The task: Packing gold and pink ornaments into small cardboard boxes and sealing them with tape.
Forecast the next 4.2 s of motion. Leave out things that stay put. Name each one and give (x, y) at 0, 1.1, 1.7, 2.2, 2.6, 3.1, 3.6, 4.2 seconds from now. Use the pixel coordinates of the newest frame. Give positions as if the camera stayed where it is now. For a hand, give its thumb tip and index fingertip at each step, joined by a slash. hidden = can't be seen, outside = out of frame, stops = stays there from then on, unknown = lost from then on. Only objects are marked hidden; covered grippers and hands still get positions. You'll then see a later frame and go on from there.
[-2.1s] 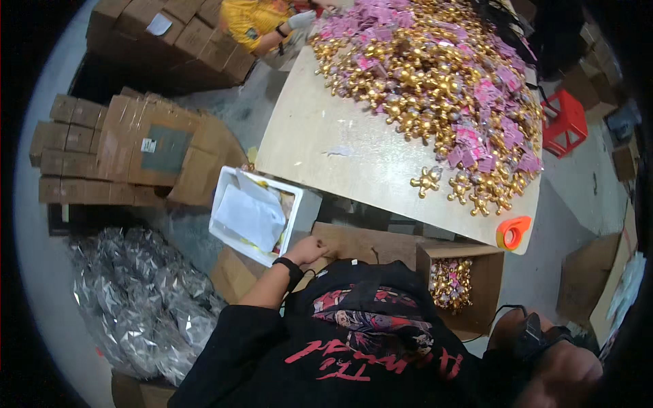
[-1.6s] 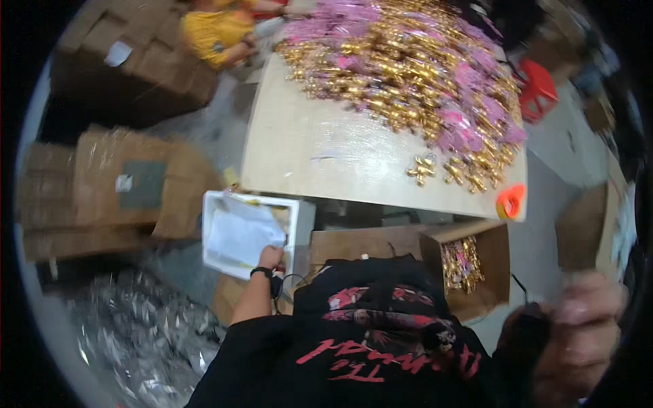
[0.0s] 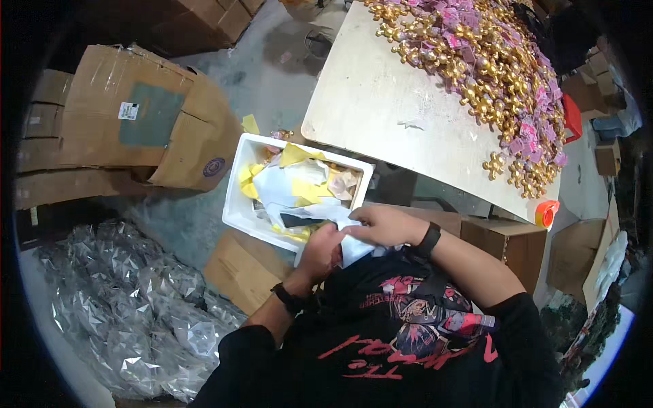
stack of white wrapping sheets: (347, 237) (359, 151) (431, 183) (491, 199) (501, 202) (504, 203) (499, 204) (503, 199)
left hand: (340, 233)/(347, 232) (387, 247)/(390, 225) (399, 199)/(387, 174) (405, 216)/(407, 200) (410, 219)/(416, 208) (413, 213)/(417, 200) stops
right hand: (349, 233)/(355, 218) (362, 208)/(391, 171) (396, 235)/(401, 213) (415, 233)/(420, 221) (424, 230)/(430, 217) (431, 222)/(427, 214) stops

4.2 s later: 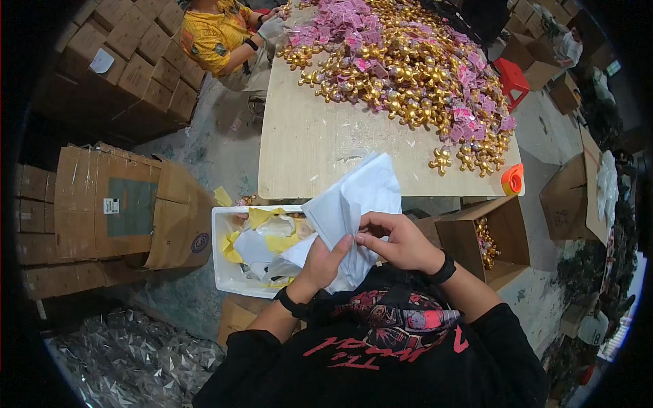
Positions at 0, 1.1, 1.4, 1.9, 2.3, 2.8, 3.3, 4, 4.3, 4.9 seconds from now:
stack of white wrapping sheets: (352, 210) (255, 242) (256, 241) (272, 244) (416, 332) hidden hidden hidden hidden hidden
single white wrapping sheet: hidden (374, 196) (414, 179) (525, 214) (575, 224) (560, 239) (568, 263) (558, 256) (574, 258) (537, 345)
left hand: (347, 236)/(353, 224) (219, 252)/(222, 250) (220, 271)/(226, 273) (234, 257)/(226, 264) (460, 266)/(464, 221) (516, 276)/(517, 270) (532, 281)/(528, 283) (522, 244)/(510, 258) (530, 259)/(521, 268) (559, 273)/(570, 196)
right hand: (361, 240)/(357, 234) (422, 199)/(418, 195) (494, 165)/(489, 156) (600, 199)/(596, 189) (575, 227)/(575, 218) (548, 301)/(565, 279) (545, 310)/(545, 300) (554, 304)/(558, 298) (535, 319)/(572, 298) (548, 379)/(556, 366)

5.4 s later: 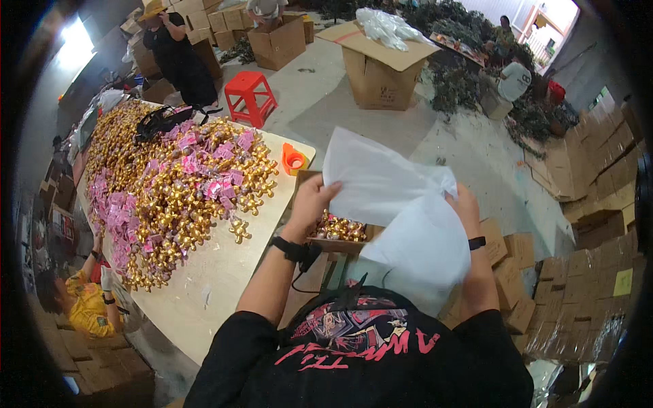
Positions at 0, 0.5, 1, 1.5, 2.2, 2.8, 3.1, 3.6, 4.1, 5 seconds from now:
single white wrapping sheet: (403, 209) (397, 242) (384, 247) (374, 243) (342, 235) (336, 228) (346, 221) (335, 226) stops
left hand: (339, 188)/(340, 187) (329, 236)/(332, 237) (349, 264)/(360, 255) (341, 270)/(350, 255) (295, 242)/(298, 236) (285, 218)/(282, 220) (300, 201)/(293, 201) (304, 212)/(299, 211) (330, 215)/(324, 202) (311, 199)/(308, 199)
right hand: (448, 195)/(450, 190) (434, 221)/(444, 207) (382, 279)/(373, 261) (355, 270)/(370, 259) (352, 218)/(364, 202) (378, 196)/(386, 194) (351, 214)/(369, 190) (325, 223)/(342, 204) (332, 226)/(346, 208) (340, 209)/(346, 199)

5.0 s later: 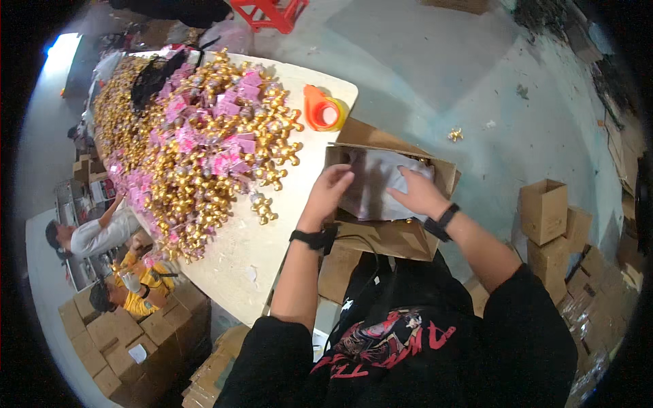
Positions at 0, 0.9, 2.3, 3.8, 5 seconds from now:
bunch of gold ornaments with pink tags: hidden hidden (172, 163) (349, 226) (371, 221)
left hand: (348, 178)/(345, 171) (294, 234)/(283, 235) (130, 156)/(131, 144) (276, 244)/(271, 221) (286, 242)/(296, 229)
right hand: (389, 192)/(400, 170) (420, 172)/(439, 142) (446, 181)/(447, 173) (414, 218)/(393, 201) (436, 185)/(435, 176)

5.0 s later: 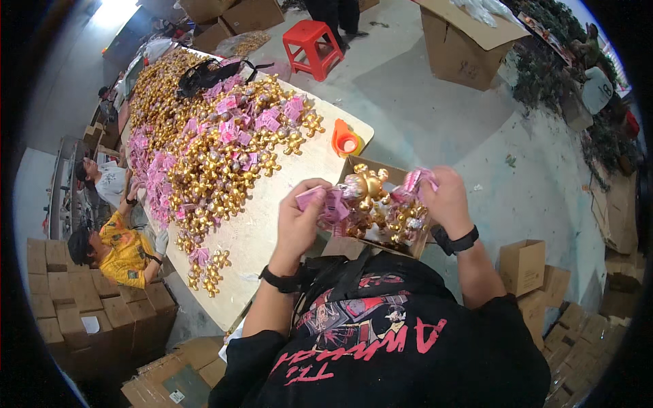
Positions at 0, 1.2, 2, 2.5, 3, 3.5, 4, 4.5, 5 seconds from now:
bunch of gold ornaments with pink tags: (375, 206) (389, 209) stops
bunch of gold ornaments with pink tags: (207, 269) (207, 269) (191, 272) (208, 273) (195, 264) (164, 250) (275, 204) (382, 226) (391, 218)
left hand: (321, 191)/(329, 186) (289, 223)/(293, 221) (211, 265)/(204, 272) (220, 264)/(212, 259) (175, 270)/(178, 266) (125, 272)/(130, 259) (250, 232)/(236, 217) (353, 232)/(347, 216) (354, 227)/(347, 212)
right hand: (423, 183)/(423, 179) (422, 224)/(429, 211) (445, 223)/(444, 218) (454, 227)/(462, 221) (432, 224)/(437, 222) (427, 221)/(434, 224) (424, 220)/(431, 224) (416, 217)/(424, 224) (409, 216)/(413, 219)

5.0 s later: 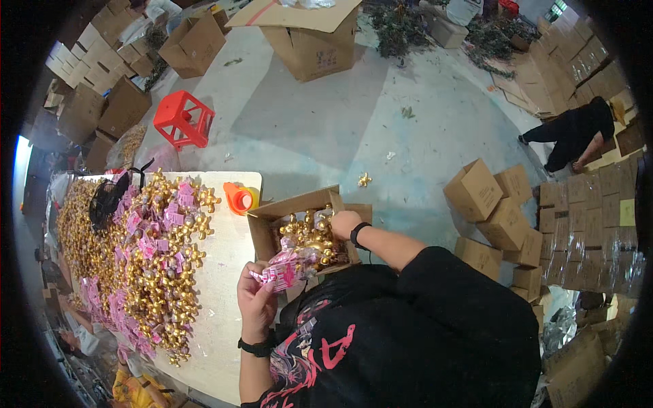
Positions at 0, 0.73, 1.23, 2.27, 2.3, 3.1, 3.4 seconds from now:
bunch of gold ornaments with pink tags: (298, 259) (301, 264) (298, 266) (300, 258) (301, 257) (317, 246) (310, 245)
left hand: (274, 284)/(262, 274) (280, 287)/(268, 279) (278, 288)/(266, 280) (282, 274)/(272, 265) (283, 273)/(273, 264) (303, 268)/(295, 255) (260, 299)/(257, 294)

